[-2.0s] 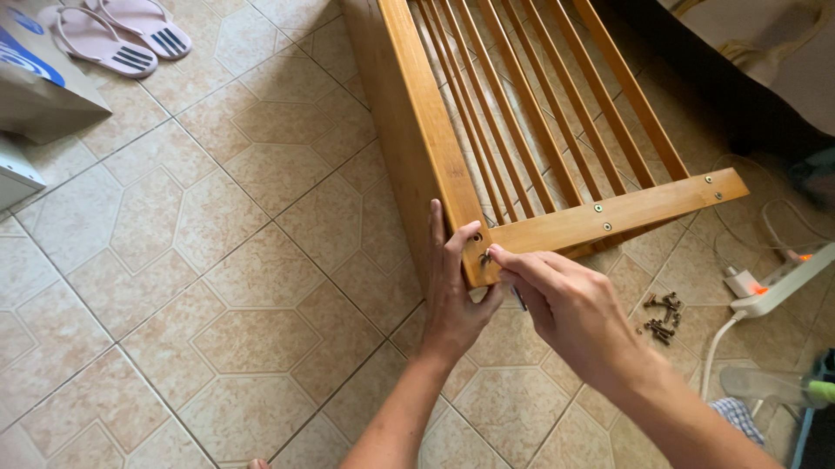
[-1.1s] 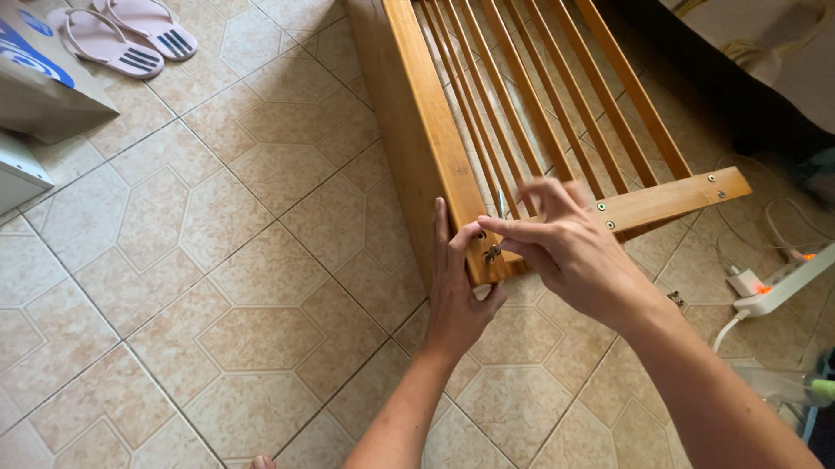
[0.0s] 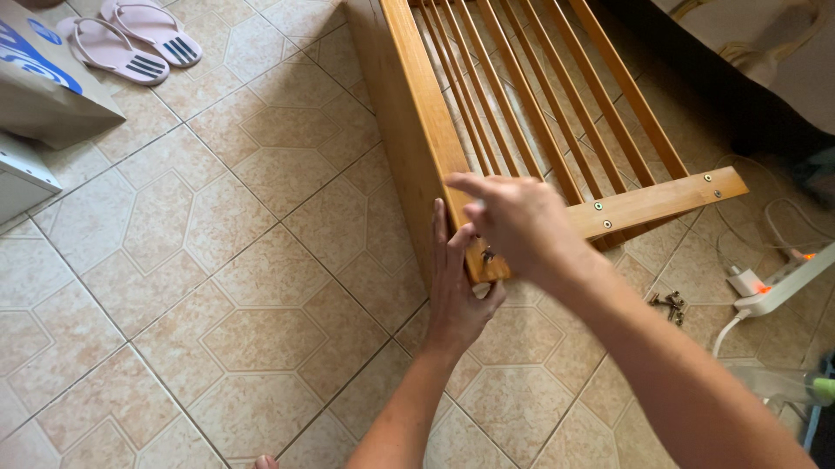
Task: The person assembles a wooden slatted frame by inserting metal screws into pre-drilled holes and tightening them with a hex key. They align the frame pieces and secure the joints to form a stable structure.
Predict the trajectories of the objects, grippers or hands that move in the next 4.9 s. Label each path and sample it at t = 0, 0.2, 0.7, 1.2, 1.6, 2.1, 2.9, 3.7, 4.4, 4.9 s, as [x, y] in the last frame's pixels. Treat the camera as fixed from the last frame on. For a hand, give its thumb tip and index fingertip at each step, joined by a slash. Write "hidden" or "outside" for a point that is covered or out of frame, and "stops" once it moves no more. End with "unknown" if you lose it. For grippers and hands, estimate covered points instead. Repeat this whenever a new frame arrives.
silver L-shaped hex key: [505, 241] [506, 241] [487, 255] [506, 240] [450, 249] [495, 266] [493, 230] [506, 246] [503, 266] [506, 249]
left hand: [509, 277]/[476, 220] [506, 277]/[478, 220] [498, 256]/[478, 221] [505, 280]/[478, 220] [526, 268]/[473, 221] [524, 291]/[442, 214] [516, 280]/[446, 215] [506, 278]/[446, 210] [517, 262]/[446, 210] [508, 270]/[448, 210]
right hand: [461, 218]/[466, 191] [515, 228]/[522, 233] [470, 304]/[454, 279] [509, 231]/[518, 232] [484, 280]/[484, 282] [496, 302]/[507, 294] [479, 251]/[482, 248] [519, 249]/[526, 245] [514, 303]/[525, 295] [523, 266]/[528, 264]

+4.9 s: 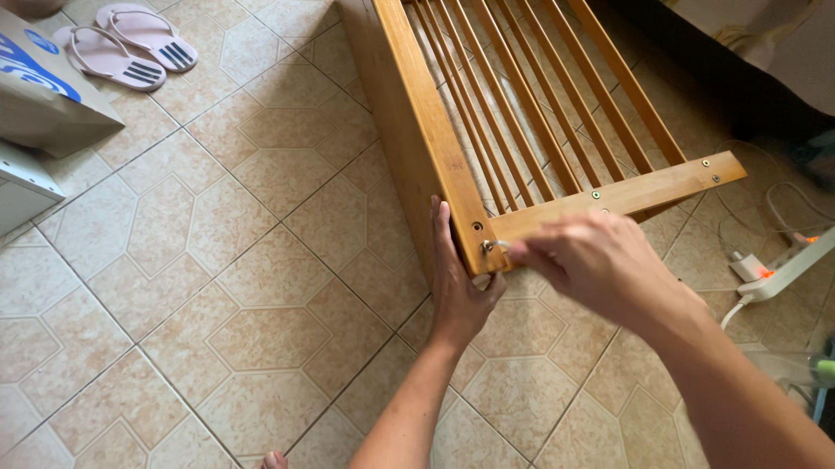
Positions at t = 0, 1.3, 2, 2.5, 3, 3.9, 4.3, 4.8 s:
silver L-shaped hex key: [502, 244] [444, 221] [444, 221] [444, 221] [444, 221] [474, 247] [460, 232] [458, 222]
small metal nut: hidden [673, 324] [664, 290] [636, 279] [549, 282] hidden hidden hidden
left hand: [504, 264]/[442, 206] [632, 319]/[645, 295] [679, 306]/[687, 280] [644, 278]/[651, 264] [560, 252]/[575, 225] [500, 242]/[507, 221] [501, 225]/[480, 210] [505, 218]/[477, 231]
right hand: [517, 260]/[523, 257] [673, 326]/[674, 317] [666, 290]/[654, 274] [639, 280]/[629, 271] [561, 284]/[553, 272] [491, 256]/[469, 242] [494, 250]/[477, 241] [496, 246]/[474, 241]

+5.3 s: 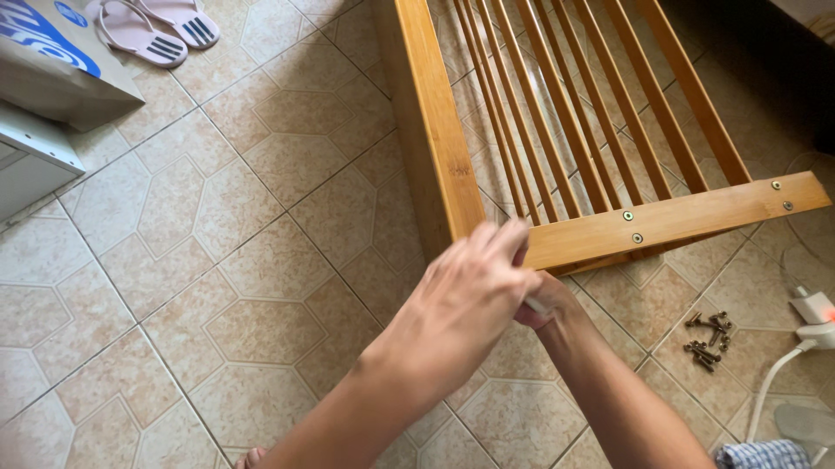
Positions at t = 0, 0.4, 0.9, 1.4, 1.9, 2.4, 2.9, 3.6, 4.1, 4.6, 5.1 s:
silver L-shaped hex key: [532, 302] [484, 285] [472, 274] [459, 263] [480, 246] [501, 229] [463, 250] [464, 246] [482, 279] [480, 252] [479, 226]
left hand: [506, 297]/[515, 289] [482, 312]/[474, 267] [507, 248]/[532, 242] [471, 294]/[434, 283] [515, 327]/[508, 304] [521, 267]/[481, 248] [476, 278]/[439, 262] [479, 275]/[436, 257] [514, 329]/[470, 311] [557, 309]/[516, 282] [508, 252]/[465, 235]
right hand: [488, 273]/[479, 261] [495, 271]/[477, 260] [492, 260]/[476, 252] [490, 265]/[481, 255] [496, 268]/[469, 259] [490, 266]/[467, 247] [494, 264]/[482, 250] [492, 264]/[477, 251] [490, 268]/[472, 256] [590, 263]/[532, 247] [492, 260]/[475, 246]

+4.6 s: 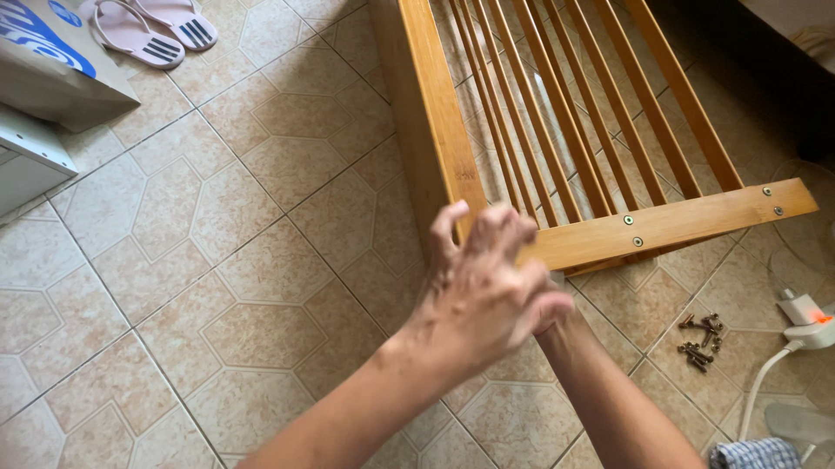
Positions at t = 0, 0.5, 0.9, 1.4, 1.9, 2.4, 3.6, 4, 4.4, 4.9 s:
silver L-shaped hex key: [484, 255] [483, 229] [487, 281] [484, 259] [480, 238] hidden [485, 271] [476, 259] [466, 254] [464, 248]
left hand: [564, 312]/[521, 285] [514, 255]/[470, 238] [517, 335]/[474, 317] [517, 281]/[528, 282] [505, 277]/[465, 239] [508, 297]/[540, 297] [430, 280]/[485, 263] [443, 246]/[453, 248] [451, 272]/[417, 244] [497, 233]/[426, 218]
right hand: [597, 267]/[540, 251] [495, 263]/[477, 249] [498, 272]/[482, 257] [502, 281]/[475, 253] [498, 272]/[478, 254] [494, 269]/[475, 249] [496, 271]/[479, 260] [495, 269]/[476, 253] [498, 270]/[482, 254] [500, 266]/[472, 258]

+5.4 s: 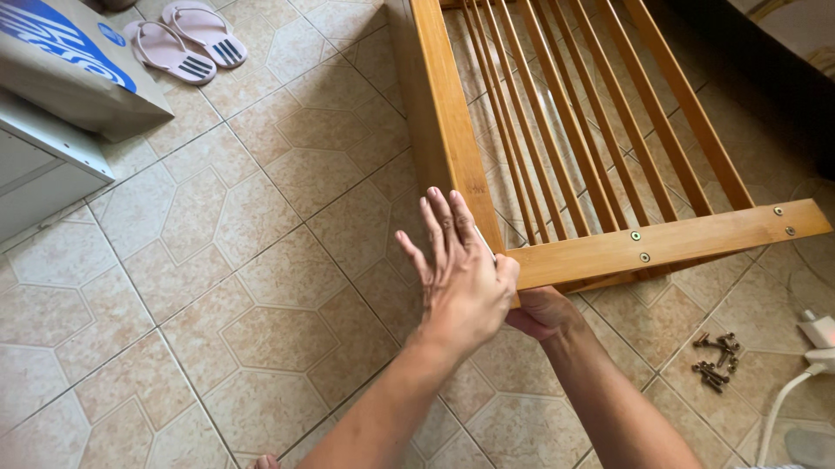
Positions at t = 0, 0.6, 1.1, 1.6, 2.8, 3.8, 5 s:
silver L-shaped hex key: [484, 242] [483, 235] [513, 231] [513, 247] [678, 343] [511, 186] [452, 193]
metal screw: hidden hidden hidden hidden [703, 364] [617, 257] [476, 247]
left hand: [505, 256]/[444, 196] [509, 265]/[483, 240] [505, 263]/[510, 231] [516, 264]/[511, 239] [676, 355]/[660, 350] [523, 213]/[517, 214] [455, 211]/[449, 217]
right hand: [502, 278]/[475, 267] [502, 281]/[480, 271] [499, 282]/[484, 268] [499, 279]/[482, 266] [699, 373]/[708, 364] [623, 271]/[633, 258] [487, 262]/[484, 249]

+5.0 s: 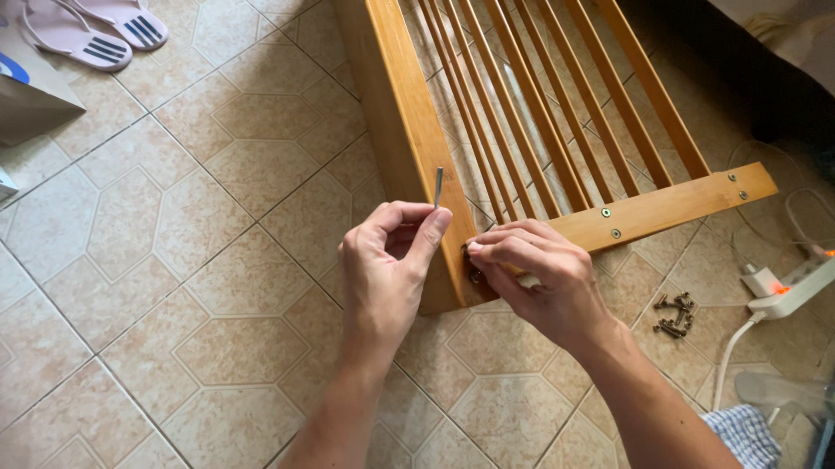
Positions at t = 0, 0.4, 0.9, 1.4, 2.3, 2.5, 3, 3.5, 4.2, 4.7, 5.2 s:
silver L-shaped hex key: [438, 189] [454, 185] [480, 204] [503, 221] [492, 229] [490, 231] [491, 231] [487, 238] [475, 241] [434, 207] [479, 222]
left hand: [444, 209]/[436, 215] [456, 210]/[448, 208] [480, 229]/[476, 224] [477, 248]/[463, 226] [479, 245]/[463, 236] [477, 244]/[464, 235] [475, 243]/[464, 237] [478, 240]/[464, 236] [473, 236]/[474, 225] [478, 246]/[460, 226] [473, 246]/[470, 230]
right hand: [479, 260]/[476, 248] [485, 253]/[487, 209] [509, 241]/[505, 222] [524, 229]/[518, 216] [514, 235]/[508, 226] [509, 240]/[505, 233] [507, 251]/[507, 238] [498, 261]/[500, 247] [496, 276]/[464, 259] [439, 214]/[427, 190] [492, 206]/[481, 198]

